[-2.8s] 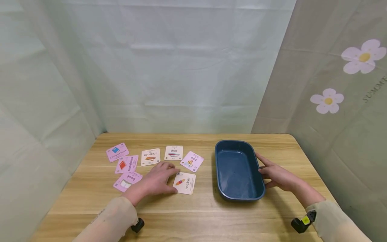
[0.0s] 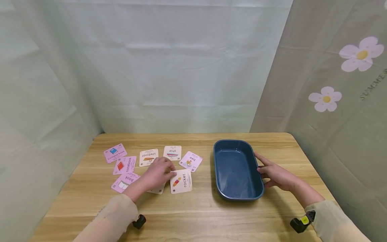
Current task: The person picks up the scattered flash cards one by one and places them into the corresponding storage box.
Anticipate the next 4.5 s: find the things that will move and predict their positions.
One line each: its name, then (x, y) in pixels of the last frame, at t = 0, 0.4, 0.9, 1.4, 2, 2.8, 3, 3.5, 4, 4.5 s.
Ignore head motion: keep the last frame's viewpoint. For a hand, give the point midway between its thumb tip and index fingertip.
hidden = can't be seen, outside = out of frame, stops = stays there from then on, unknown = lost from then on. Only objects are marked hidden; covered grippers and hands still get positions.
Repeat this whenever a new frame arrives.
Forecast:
cream rocket flash card: (181, 182) (180, 180) (180, 180) (180, 177) (185, 167) (195, 160) (199, 159) (211, 157) (220, 157) (228, 156)
left hand: (168, 174) (167, 174) (166, 173) (166, 170) (168, 163) (178, 158) (182, 157) (194, 155) (205, 152) (214, 151)

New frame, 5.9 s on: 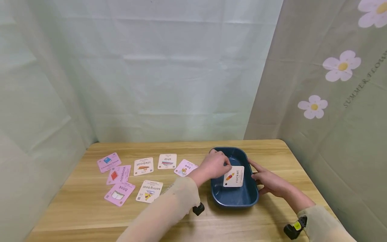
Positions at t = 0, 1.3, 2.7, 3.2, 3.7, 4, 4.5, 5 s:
cream rocket flash card: (233, 177) (235, 187) stops
left hand: (224, 168) (227, 172) (215, 154) (197, 150) (182, 151) (173, 152) (160, 154) (149, 160)

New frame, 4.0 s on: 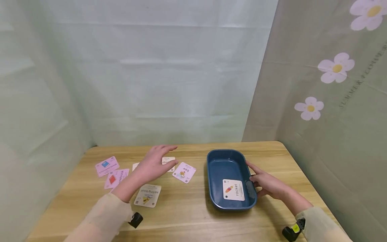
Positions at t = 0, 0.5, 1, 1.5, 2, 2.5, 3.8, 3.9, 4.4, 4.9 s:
left hand: (171, 155) (159, 157) (147, 163) (143, 176) (144, 187) (148, 196) (151, 196) (151, 196) (151, 196) (150, 191)

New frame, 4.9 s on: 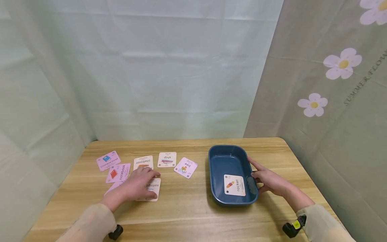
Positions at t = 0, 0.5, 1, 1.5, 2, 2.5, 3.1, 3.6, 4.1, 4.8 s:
cream sailing boat flash card: (149, 189) (146, 189) (145, 188) (148, 187) (152, 184) (158, 179) (159, 178) (167, 170) (181, 164) (197, 159)
left hand: (152, 186) (148, 181) (146, 178) (146, 175) (149, 171) (153, 166) (152, 166) (158, 159) (169, 152) (185, 147)

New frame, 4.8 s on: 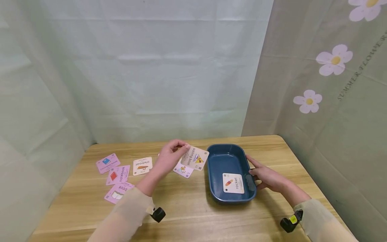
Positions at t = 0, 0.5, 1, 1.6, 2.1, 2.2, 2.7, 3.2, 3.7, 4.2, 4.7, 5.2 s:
cream sailing boat flash card: (195, 158) (207, 157) (221, 157) (227, 157) (230, 164) (230, 166) (230, 171) (230, 171) (229, 176) stops
left hand: (183, 147) (196, 146) (210, 145) (218, 146) (224, 152) (225, 154) (227, 160) (227, 158) (227, 150) (220, 140) (213, 132) (197, 133)

